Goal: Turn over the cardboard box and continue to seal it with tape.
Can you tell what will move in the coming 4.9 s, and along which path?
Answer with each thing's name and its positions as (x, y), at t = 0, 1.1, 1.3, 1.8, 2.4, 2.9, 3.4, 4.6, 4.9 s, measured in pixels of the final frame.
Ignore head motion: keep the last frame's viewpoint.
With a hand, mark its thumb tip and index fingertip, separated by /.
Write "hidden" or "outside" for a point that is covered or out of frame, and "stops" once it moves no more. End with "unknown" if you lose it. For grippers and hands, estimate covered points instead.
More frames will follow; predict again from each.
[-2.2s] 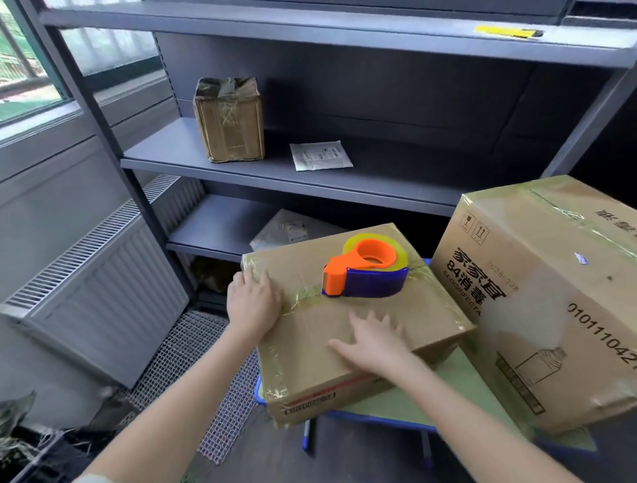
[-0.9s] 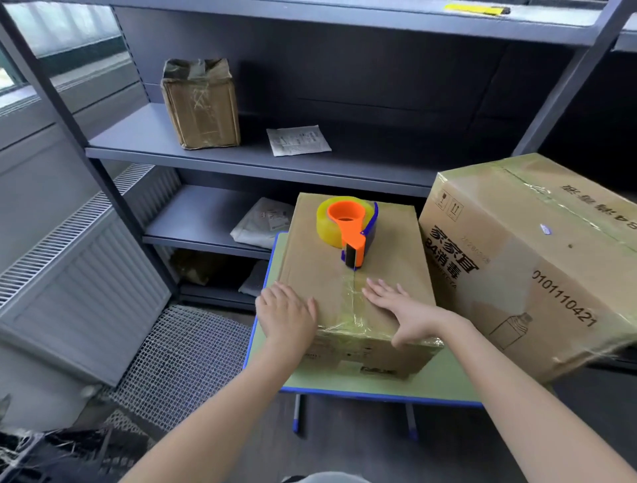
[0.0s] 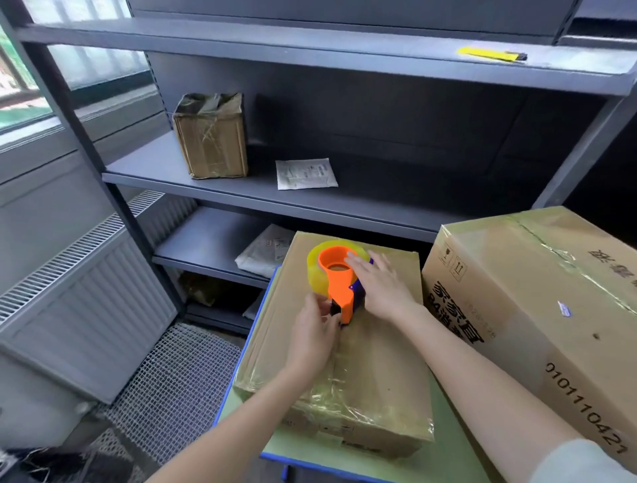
medium taped cardboard box: (346, 339) (346, 339) (346, 339) (346, 339) (346, 339) (346, 339) (346, 339) (311, 333) (314, 337)
orange and blue tape dispenser with tape roll: (338, 275) (373, 308) (361, 316) (321, 381) outside outside outside outside outside
left hand: (341, 316)/(330, 304) (310, 292)/(315, 294) (301, 287)/(308, 292) (274, 311)/(268, 324) (216, 352)/(208, 372) (227, 359)/(220, 377) (221, 386)/(237, 364) (235, 369)/(238, 347) (240, 372)/(239, 344)
right hand: (372, 285)/(347, 251) (340, 302)/(351, 278) (355, 335)/(348, 284) (317, 354)/(325, 309) (308, 406)/(297, 347) (306, 409)/(298, 351) (306, 408)/(294, 357) (296, 394)/(285, 356) (340, 410)/(317, 368)

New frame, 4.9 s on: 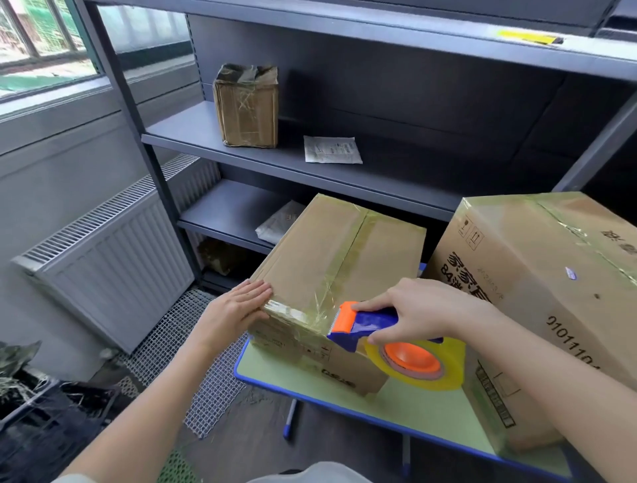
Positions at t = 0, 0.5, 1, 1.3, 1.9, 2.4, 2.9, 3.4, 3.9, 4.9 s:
medium taped cardboard box: (336, 287) (341, 285) (324, 273) (326, 275) (330, 273) (328, 273) (331, 274) (329, 272) (347, 288) (350, 282)
orange and blue tape dispenser with tape roll: (400, 342) (404, 341) (371, 328) (398, 342) (423, 357) (469, 384) (440, 382) (457, 364) (407, 268) (372, 272)
left hand: (272, 306)/(269, 287) (328, 332)/(324, 312) (301, 307)/(302, 296) (304, 309)/(303, 296) (367, 347)/(362, 323) (365, 345)/(359, 323) (343, 354)/(362, 323) (378, 340)/(372, 324) (433, 361)/(425, 344) (259, 309)/(266, 321)
right hand: (363, 332)/(344, 302) (361, 330)/(344, 303) (333, 312)/(320, 286) (361, 328)/(343, 300) (388, 344)/(367, 308) (437, 371)/(412, 335) (400, 358)/(390, 343) (417, 326)/(419, 314) (393, 271)/(397, 228) (312, 325)/(293, 301)

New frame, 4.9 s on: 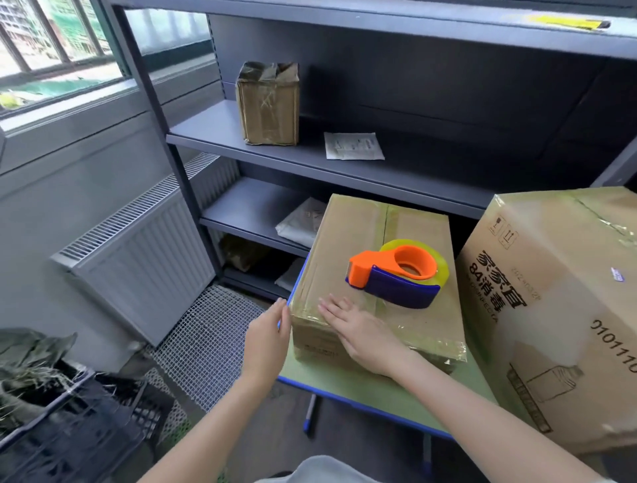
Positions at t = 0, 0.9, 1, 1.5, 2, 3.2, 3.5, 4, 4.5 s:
left hand: (287, 307)/(294, 319) (296, 313)/(277, 321) (289, 318)/(282, 317) (304, 318)/(285, 325) (309, 329)/(295, 319) (424, 345)/(428, 324) (459, 350)/(462, 335) (458, 359)/(463, 342) (448, 369)/(461, 345)
right hand: (339, 324)/(320, 300) (297, 320)/(293, 304) (298, 319)/(291, 304) (316, 321)/(309, 295) (349, 323)/(339, 294) (432, 343)/(424, 312) (482, 342)/(478, 342) (458, 361)/(493, 359) (463, 358)/(483, 364)

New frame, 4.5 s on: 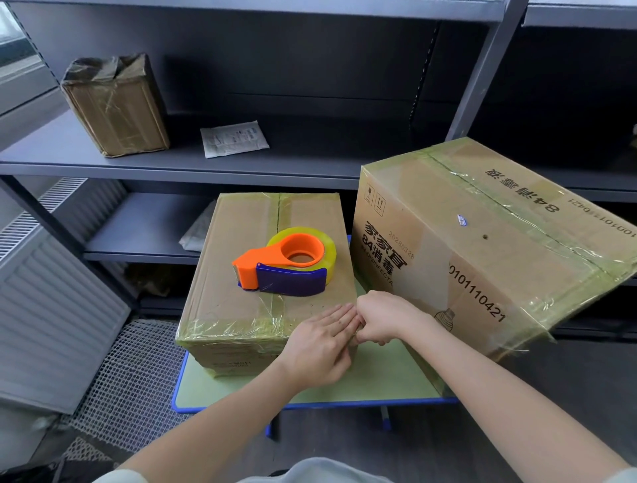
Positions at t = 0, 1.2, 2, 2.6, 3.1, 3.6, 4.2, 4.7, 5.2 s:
medium taped cardboard box: (271, 281) (274, 281) (265, 296) (274, 276) (268, 284) (268, 288) (273, 286) stops
left hand: (347, 349)/(357, 320) (217, 309)/(213, 309) (193, 275)/(191, 263) (221, 236)/(198, 217) (211, 251)/(179, 237) (214, 331)/(169, 337) (206, 287)/(176, 265) (206, 305)/(173, 298) (205, 248)/(186, 234)
right hand: (359, 333)/(374, 334) (243, 334)/(255, 324) (191, 383)/(241, 349) (246, 342)/(255, 287) (264, 355)/(264, 295) (337, 309)/(315, 266) (258, 309)/(287, 287) (277, 300)/(299, 275) (188, 355)/(247, 292)

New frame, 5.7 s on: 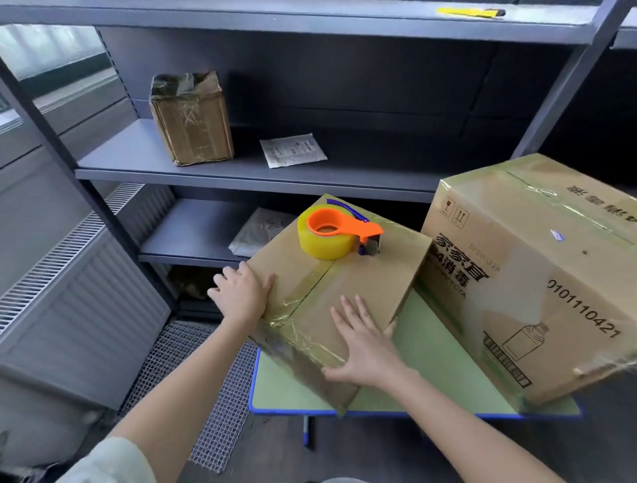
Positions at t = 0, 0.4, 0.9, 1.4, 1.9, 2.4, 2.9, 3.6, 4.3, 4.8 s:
medium taped cardboard box: (333, 294) (349, 291) (355, 287) stops
orange and blue tape dispenser with tape roll: (336, 230) (336, 230) (336, 230) (336, 230) (336, 230) (338, 218) (301, 235) (347, 241) (364, 264) (394, 268)
left hand: (271, 272)/(243, 275) (298, 294)/(267, 296) (286, 308)/(273, 312) (281, 341)/(267, 334) (276, 335)/(274, 344) (261, 321)/(270, 323) (254, 241)/(285, 251) (341, 264)/(344, 257) (306, 221)/(324, 237) (321, 248)/(330, 254)
right hand: (321, 372)/(331, 303) (396, 348)/(368, 293) (392, 342)/(373, 290) (371, 344)/(364, 283) (352, 306)/(361, 282) (312, 248)/(320, 231) (329, 282)/(315, 265) (345, 239)/(341, 267) (344, 269)/(351, 275) (364, 263)/(371, 274)

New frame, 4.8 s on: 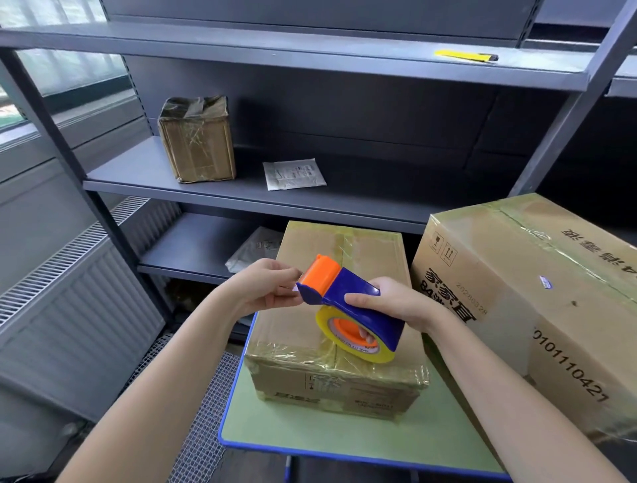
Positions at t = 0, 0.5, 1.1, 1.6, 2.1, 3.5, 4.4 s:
orange and blue tape dispenser with tape roll: (352, 311) (350, 316) (390, 359) (380, 363) (378, 360) (349, 354) (421, 360)
left hand: (300, 277)/(308, 284) (286, 291)/(286, 293) (236, 332)/(230, 350) (238, 338)/(236, 355) (248, 341)/(245, 361) (284, 372)/(276, 340) (292, 350)/(276, 340)
right hand: (337, 298)/(347, 308) (333, 306)/(342, 310) (357, 356)/(379, 352) (347, 357)/(368, 355) (358, 352)/(370, 353) (318, 337)/(335, 344) (405, 352)/(414, 355)

